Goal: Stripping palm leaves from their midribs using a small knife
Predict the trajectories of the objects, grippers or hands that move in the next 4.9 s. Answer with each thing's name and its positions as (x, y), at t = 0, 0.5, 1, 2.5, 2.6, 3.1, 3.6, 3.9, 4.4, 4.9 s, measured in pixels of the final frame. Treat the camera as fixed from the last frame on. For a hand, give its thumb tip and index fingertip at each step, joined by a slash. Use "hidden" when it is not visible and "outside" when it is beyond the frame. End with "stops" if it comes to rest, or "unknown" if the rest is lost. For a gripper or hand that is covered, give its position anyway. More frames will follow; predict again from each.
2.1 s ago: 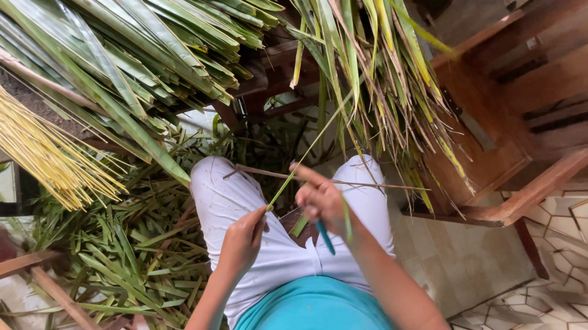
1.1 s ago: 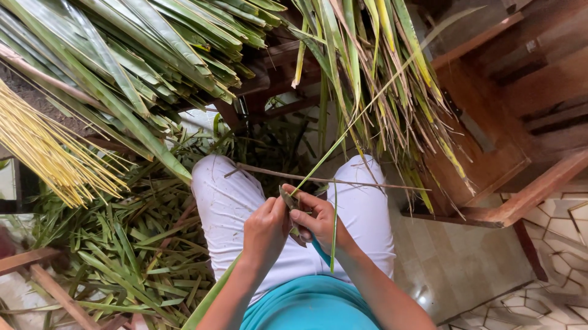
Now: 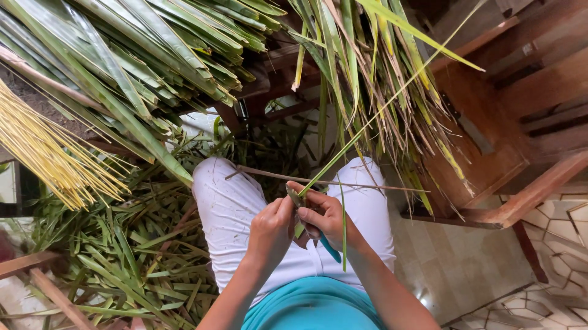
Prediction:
small knife with teal handle: (314, 226) (328, 219) (318, 225) (330, 228) (342, 214) (320, 239) (319, 247) (345, 220) (315, 246) (322, 244)
palm leaflet with long thin midrib: (331, 165) (329, 156) (328, 155) (323, 169) (326, 174) (317, 171) (316, 168) (326, 173) (320, 180) (312, 180)
left hand: (294, 209)/(296, 206) (296, 215)/(299, 205) (293, 214)/(295, 201) (285, 225)/(288, 222) (282, 230)/(287, 227) (286, 221)/(291, 222) (284, 226)/(288, 218) (277, 233)/(281, 221) (282, 224)/(288, 209) (283, 223)/(287, 218)
right hand: (301, 209)/(293, 185) (315, 200)/(310, 176) (305, 214)/(297, 190) (317, 205)/(306, 184) (332, 186)/(322, 168) (306, 223)/(295, 199) (303, 227)/(291, 202) (335, 189)/(325, 169) (299, 231)/(288, 204) (306, 226)/(294, 203)

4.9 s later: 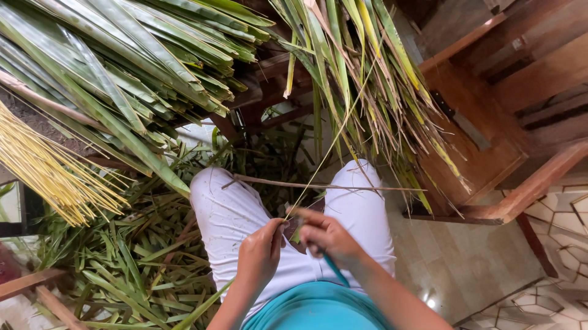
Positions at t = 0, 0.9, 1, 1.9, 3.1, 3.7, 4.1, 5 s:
small knife with teal handle: (320, 249) (322, 248) (338, 233) (346, 217) (312, 242) (320, 231) (353, 199) (325, 229)
palm leaflet with long thin midrib: (308, 186) (308, 196) (318, 191) (326, 174) (331, 170) (331, 160) (341, 157) (318, 160)
left hand: (281, 230)/(285, 225) (281, 238)/(293, 246) (278, 242)/(289, 252) (282, 234)/(285, 224) (290, 225)/(290, 210) (294, 229)/(296, 208) (276, 244)/(277, 225) (286, 225)/(290, 211)
right hand: (303, 232)/(291, 209) (307, 232)/(292, 214) (325, 212)/(311, 193) (335, 192)/(323, 172) (299, 229)/(290, 200) (308, 219)/(300, 203) (348, 172)/(343, 152) (311, 208)/(299, 188)

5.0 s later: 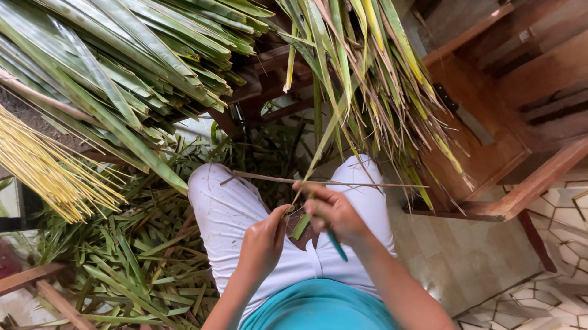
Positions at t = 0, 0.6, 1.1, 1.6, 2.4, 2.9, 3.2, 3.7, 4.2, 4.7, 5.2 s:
small knife with teal handle: (324, 225) (341, 191) (323, 221) (350, 180) (321, 158) (320, 173) (319, 205) (328, 202) (312, 236) (312, 234) (317, 232)
palm leaflet with long thin midrib: (317, 156) (322, 151) (326, 139) (306, 150) (302, 127) (301, 118) (300, 119) (329, 138) (349, 146) (352, 140) (368, 144)
left hand: (285, 222)/(288, 208) (277, 227)/(284, 232) (270, 225)/(273, 210) (265, 233)/(271, 231) (268, 220)/(280, 213) (268, 216)/(280, 203) (272, 212)/(282, 198) (283, 229)/(291, 220) (286, 219)/(289, 215) (296, 226)/(291, 216) (294, 223)/(299, 200)
right hand: (309, 205)/(298, 184) (330, 165)/(317, 149) (306, 204)/(289, 190) (342, 148)/(330, 130) (307, 175)/(332, 131) (303, 178)/(322, 144) (308, 186)/(307, 161) (321, 179)/(311, 158) (298, 226)/(287, 189) (299, 218)/(290, 194) (304, 218)/(295, 195)

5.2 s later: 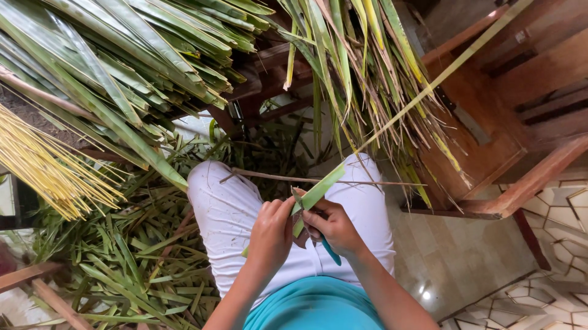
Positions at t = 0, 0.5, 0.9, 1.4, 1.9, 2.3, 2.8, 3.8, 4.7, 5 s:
small knife with teal handle: (316, 229) (335, 202) (318, 222) (334, 201) (323, 234) (318, 235) (340, 211) (328, 211) (318, 237) (318, 235)
palm leaflet with long thin midrib: (367, 142) (345, 135) (348, 128) (342, 129) (349, 133) (353, 133) (356, 132) (345, 129) (391, 132) (402, 134)
left hand: (293, 220)/(299, 197) (287, 229)/(291, 208) (283, 220)/(286, 196) (282, 230)/(291, 214) (282, 225)/(291, 219) (281, 224)/(287, 203) (275, 229)/(281, 209) (287, 223)/(299, 215) (289, 219)/(304, 213) (296, 214)/(303, 197)
right hand: (303, 215)/(294, 193) (326, 187)/(321, 163) (303, 209)/(301, 174) (328, 175)/(321, 157) (309, 216)/(292, 199) (301, 216)/(289, 194) (330, 185)/(318, 165) (322, 188)/(313, 169) (304, 228)/(299, 193) (307, 220)/(303, 191)

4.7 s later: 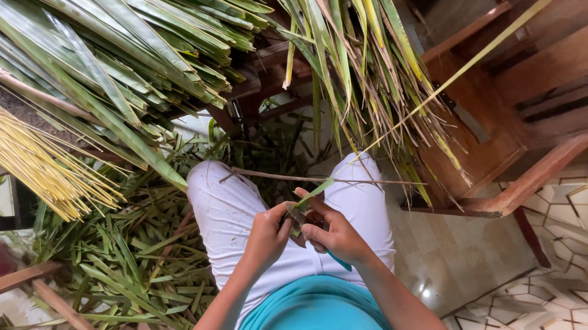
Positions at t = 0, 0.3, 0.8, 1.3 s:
small knife with teal handle: (317, 237) (317, 235) (320, 227) (345, 197)
palm leaflet with long thin midrib: (390, 131) (401, 133) (394, 126) (370, 119)
left hand: (288, 219)/(303, 212) (295, 214)/(301, 197) (290, 225)/(300, 207) (279, 222)/(282, 201)
right hand: (304, 228)/(298, 192) (307, 220)/(302, 191) (308, 221)/(298, 194) (338, 176)/(336, 153)

